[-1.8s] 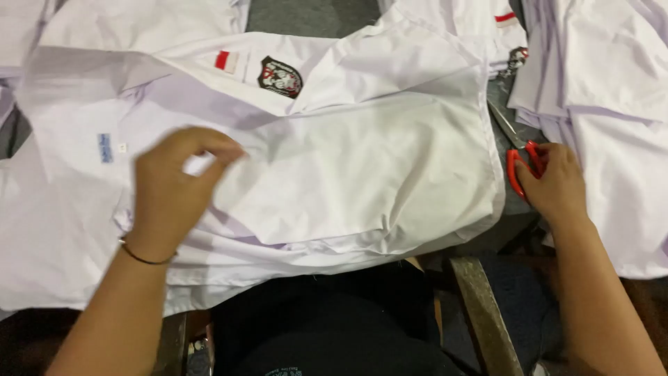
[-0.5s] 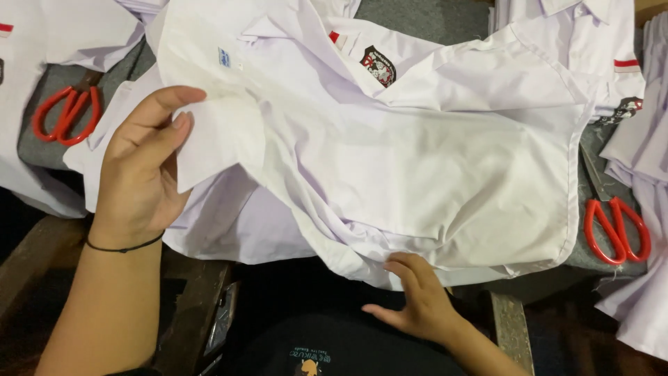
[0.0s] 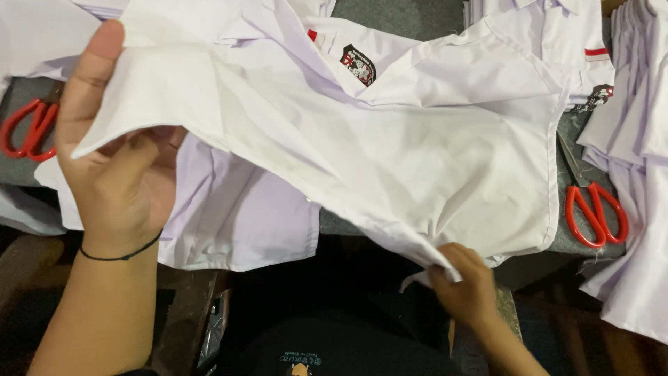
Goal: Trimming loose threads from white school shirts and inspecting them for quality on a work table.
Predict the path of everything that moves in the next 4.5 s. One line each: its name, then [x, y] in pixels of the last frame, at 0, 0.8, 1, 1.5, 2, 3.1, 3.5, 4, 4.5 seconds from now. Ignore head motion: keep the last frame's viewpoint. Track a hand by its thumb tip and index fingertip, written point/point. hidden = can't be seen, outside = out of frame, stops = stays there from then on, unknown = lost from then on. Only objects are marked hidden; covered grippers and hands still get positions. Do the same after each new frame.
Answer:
left hand: [162, 129]/[112, 35] [234, 103]/[171, 40] [264, 152]/[220, 97] [336, 237]/[305, 193] [275, 175]/[265, 158] [241, 228]/[216, 185] [330, 212]/[328, 185] [327, 189]/[305, 111] [326, 182]/[297, 106]
right hand: [435, 265]/[428, 260] [565, 172]/[612, 154] [541, 184]/[568, 162] [551, 246]/[565, 244] [575, 252]/[584, 252] [570, 270]/[578, 260] [477, 225]/[474, 207] [395, 174]/[396, 172] [436, 118]/[438, 121]

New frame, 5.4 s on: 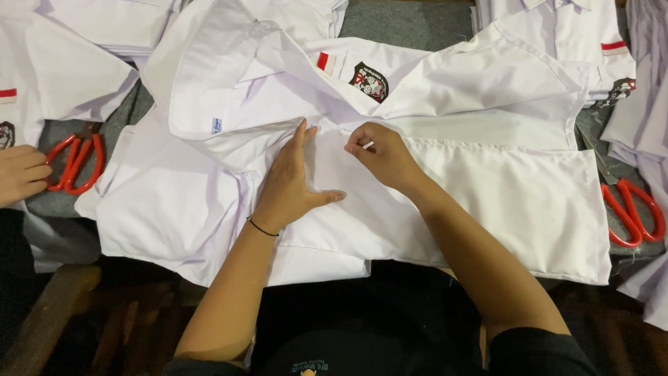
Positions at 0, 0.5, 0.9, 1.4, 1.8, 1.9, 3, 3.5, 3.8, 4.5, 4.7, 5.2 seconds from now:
left hand: [343, 198]/[304, 121] [342, 199]/[303, 119] [345, 199]/[304, 120] [341, 186]/[310, 125] [347, 183]/[321, 125] [344, 183]/[319, 125] [347, 182]/[333, 137] [336, 239]/[352, 225] [340, 271]/[361, 252] [342, 253]/[355, 233] [343, 254]/[355, 234] [322, 220]/[326, 193]
right hand: [352, 147]/[350, 144] [332, 157]/[329, 151] [338, 155]/[338, 154] [618, 218]/[612, 214] [616, 197]/[614, 208] [558, 183]/[559, 188] [667, 200]/outside [603, 238]/[609, 242] [625, 199]/[615, 203] outside [649, 178]/[616, 180] [611, 193]/[610, 192]

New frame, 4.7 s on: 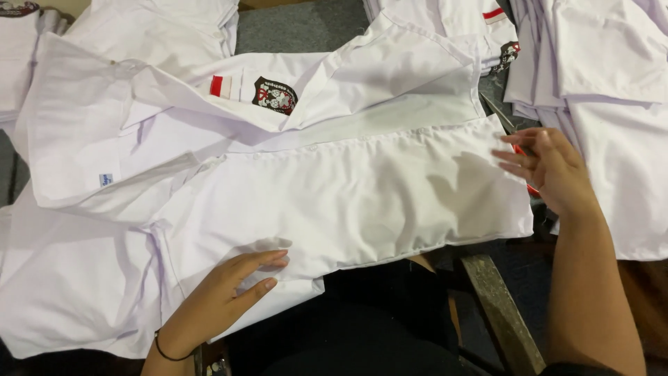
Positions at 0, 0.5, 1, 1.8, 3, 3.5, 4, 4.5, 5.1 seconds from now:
white school shirt with badge: [282, 162] [282, 162] [282, 162] [296, 172] [314, 168] [323, 168] [326, 167] [324, 163] [324, 162]
left hand: [274, 282]/[287, 256] [247, 252]/[245, 222] [206, 272]/[216, 244] [90, 220]/[74, 173] [170, 198]/[161, 202] [183, 197]/[175, 190] [187, 193]/[178, 187] stops
right hand: [541, 132]/[517, 140] [513, 153]/[513, 152] [465, 189]/[465, 176] [376, 153]/[376, 142] [201, 190]/[196, 188] [200, 182]/[202, 175] [212, 174]/[207, 172] [211, 176]/[202, 177] [207, 177]/[202, 177]

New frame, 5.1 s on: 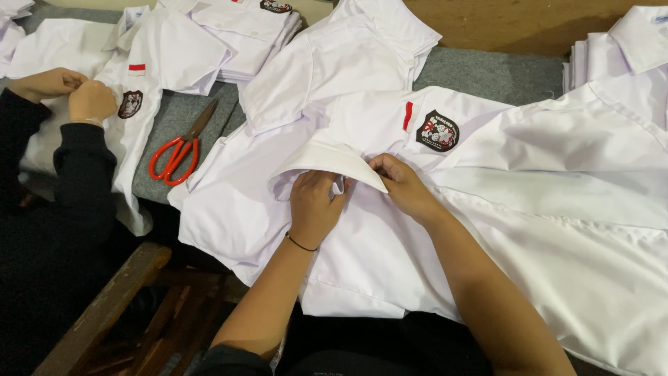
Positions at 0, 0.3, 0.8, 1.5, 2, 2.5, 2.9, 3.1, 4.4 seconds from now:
left hand: [349, 181]/[340, 177] [351, 180]/[341, 176] [340, 182]/[338, 174] [341, 187]/[333, 172] [335, 194]/[326, 194] [332, 172]/[327, 164] [346, 179]/[357, 178] [344, 183]/[343, 184] [347, 180]/[355, 176]
right hand: [368, 177]/[364, 175] [368, 181]/[360, 182] [358, 177]/[355, 173] [354, 191]/[353, 180] [355, 191]/[358, 187] [362, 185]/[367, 181] [367, 185]/[369, 194] [368, 185]/[371, 197] [370, 179]/[370, 177]

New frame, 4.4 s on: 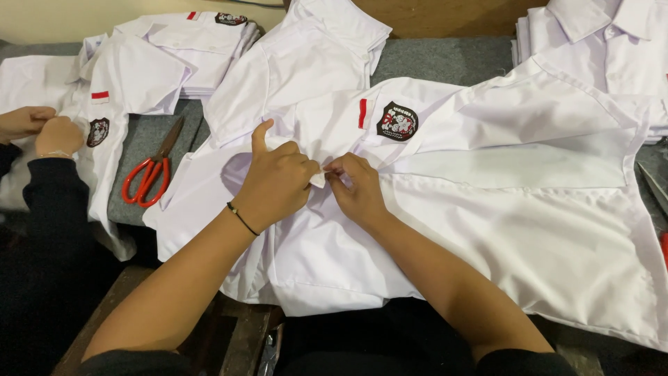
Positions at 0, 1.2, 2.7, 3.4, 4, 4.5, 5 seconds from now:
white school shirt with badge: [412, 193] [409, 190] [413, 195] [400, 193] [402, 192] [394, 181] [387, 176]
left hand: [306, 177]/[312, 172] [297, 170]/[311, 170] [256, 158]/[277, 156] [219, 136]/[239, 132] [349, 159]/[352, 157] [344, 156]/[346, 154] [340, 157]/[340, 157]
right hand: [329, 173]/[327, 171] [320, 177]/[323, 172] [344, 175]/[349, 164] [381, 161]/[380, 158] [368, 160]/[366, 158] [334, 179]/[341, 170] [338, 181]/[342, 174]

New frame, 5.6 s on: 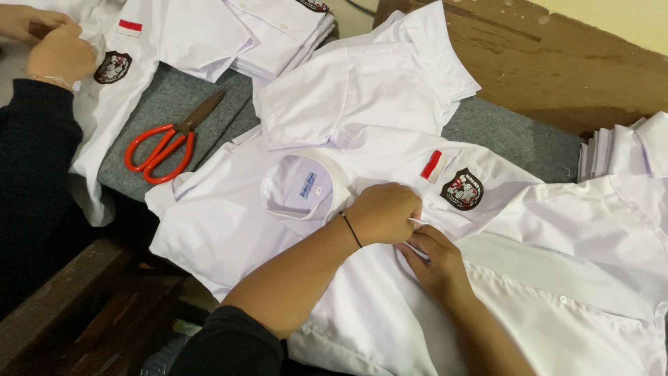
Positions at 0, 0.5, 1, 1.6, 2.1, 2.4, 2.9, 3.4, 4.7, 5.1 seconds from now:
white school shirt with badge: [449, 256] [454, 258] [459, 258] stops
left hand: [410, 224]/[407, 224] [421, 215]/[418, 215] [422, 221]/[419, 220] [425, 223]/[421, 220] [427, 221]/[422, 226] [429, 220]/[426, 226] [421, 235]/[426, 227] [413, 233]/[418, 228] [420, 227]/[416, 222] [422, 227]/[416, 229]
right hand: [397, 242]/[401, 244] [409, 241]/[414, 233] [418, 244]/[418, 235] [419, 240]/[418, 232] [421, 236]/[424, 229] [422, 234]/[425, 229] [421, 237]/[421, 233] [424, 229]/[438, 219] [425, 229]/[428, 234] [425, 228]/[428, 233]

